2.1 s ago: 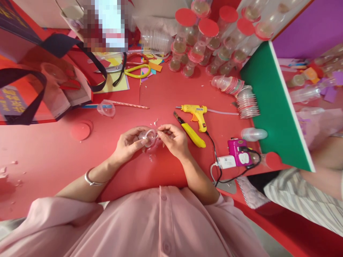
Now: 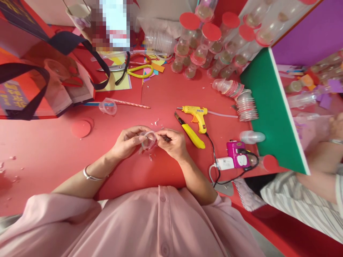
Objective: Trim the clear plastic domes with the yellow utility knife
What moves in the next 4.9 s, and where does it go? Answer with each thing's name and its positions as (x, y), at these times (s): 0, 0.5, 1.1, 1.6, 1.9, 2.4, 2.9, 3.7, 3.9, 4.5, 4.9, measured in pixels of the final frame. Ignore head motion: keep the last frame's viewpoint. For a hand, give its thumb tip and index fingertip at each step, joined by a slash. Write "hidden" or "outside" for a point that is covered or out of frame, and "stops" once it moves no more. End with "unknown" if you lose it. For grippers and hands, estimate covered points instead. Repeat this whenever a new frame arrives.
clear plastic dome: (148, 141) (146, 138) (143, 133) (143, 134) (143, 133) (147, 130) (149, 132) (152, 132) stops
left hand: (147, 136)/(151, 134) (143, 133)/(150, 133) (137, 128)/(146, 127) (137, 129)/(146, 127) (137, 128)/(147, 127) (140, 131)/(144, 123) (148, 140)/(147, 126) (155, 143)/(152, 125) (155, 143)/(152, 126) (155, 144)/(152, 126) (156, 145)/(153, 129)
right hand: (156, 136)/(155, 137) (159, 132)/(156, 132) (158, 134)/(156, 126) (158, 133)/(154, 128) (155, 136)/(156, 135) (152, 138)/(155, 139) (156, 134)/(153, 130) (159, 133)/(156, 133) stops

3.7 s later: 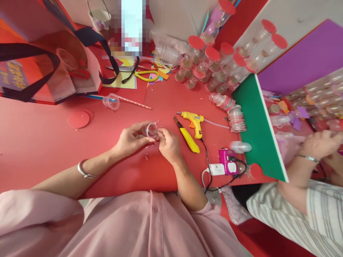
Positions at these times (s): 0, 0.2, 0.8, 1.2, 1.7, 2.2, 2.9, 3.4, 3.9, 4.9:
right hand: (159, 133)/(155, 133) (159, 133)/(155, 133) (158, 132)/(154, 132) (159, 134)/(153, 133) (161, 132)/(155, 131) (160, 133)/(155, 136) (160, 133)/(156, 135) (165, 131)/(164, 138) (158, 132)/(156, 132) (161, 132)/(159, 132)

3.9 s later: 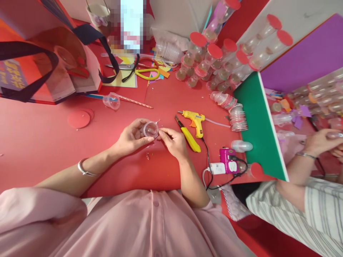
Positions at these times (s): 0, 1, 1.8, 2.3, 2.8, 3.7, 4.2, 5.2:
clear plastic dome: (151, 131) (155, 134) (154, 132) (153, 132) (148, 136) (151, 138) (152, 141) (151, 145)
left hand: (154, 140)/(152, 125) (157, 144)/(154, 128) (155, 140)/(156, 127) (155, 139)/(156, 128) (153, 135)/(152, 132) (154, 135)/(153, 137) (155, 137)/(155, 139) (156, 138)/(156, 136)

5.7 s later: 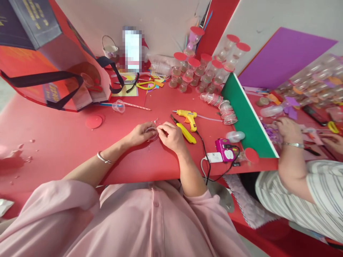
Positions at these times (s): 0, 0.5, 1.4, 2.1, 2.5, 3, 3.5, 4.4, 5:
clear plastic dome: (152, 133) (150, 130) (136, 119) (136, 119) (135, 118) (136, 114) (136, 111) (143, 121) (140, 119)
yellow utility knife: (185, 131) (185, 131) (188, 140) (191, 139) (175, 131) (183, 132) (183, 132) (183, 132) (178, 128)
left hand: (156, 133)/(156, 133) (153, 129)/(153, 129) (169, 147)/(161, 121) (189, 208)/(197, 186) (139, 124)/(135, 113) unknown
right hand: (159, 128)/(157, 131) (166, 124)/(162, 122) (188, 148)/(191, 138) (191, 149)/(193, 134) (178, 138)/(178, 129) (135, 134)/(145, 117) (95, 209)/(82, 210) (170, 122)/(169, 118) (176, 131)/(180, 124)

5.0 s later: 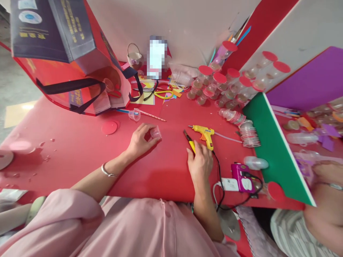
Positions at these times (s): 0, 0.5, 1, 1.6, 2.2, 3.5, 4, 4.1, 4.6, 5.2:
yellow utility knife: (192, 146) (178, 145) (182, 149) (182, 149) (182, 149) (181, 146) (164, 121) (161, 116) (167, 119) (167, 119)
red round disc: (109, 127) (109, 127) (109, 127) (109, 127) (109, 127) (110, 125) (106, 120) (107, 120) (114, 133) (122, 142)
red round disc: hidden hidden hidden hidden hidden hidden hidden hidden (128, 156) (155, 151)
right hand: (190, 148)/(195, 141) (183, 142)/(185, 136) (199, 136)/(210, 137) (199, 137)/(210, 138) (199, 137)/(210, 138) (180, 154)/(186, 147) (164, 123)/(170, 116) (147, 123)/(154, 111) (120, 151)/(130, 150) (129, 170)/(118, 166)

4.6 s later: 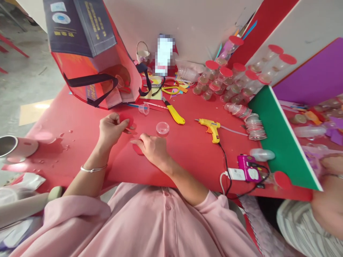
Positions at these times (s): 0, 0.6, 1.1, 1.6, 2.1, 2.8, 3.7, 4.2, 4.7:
clear plastic dome: (162, 128) (162, 128) (162, 128) (162, 128) (162, 128) (162, 128) (162, 129) (181, 127) (183, 120)
red round disc: (128, 123) (136, 132) (155, 145) (168, 144) (183, 142) (183, 142) (183, 142) hidden hidden
red round disc: (138, 148) (163, 143) (184, 139) (188, 137) stops
left hand: (129, 119)/(121, 122) (139, 136)/(135, 133) (155, 140)/(149, 147) (180, 187)/(183, 156) (165, 155)/(167, 151) (170, 163)/(173, 155) (166, 135)/(160, 119) (187, 133)/(182, 122) (187, 126)/(181, 115)
right hand: (133, 140)/(141, 140) (142, 157)/(132, 153) (190, 133)/(188, 129) unknown

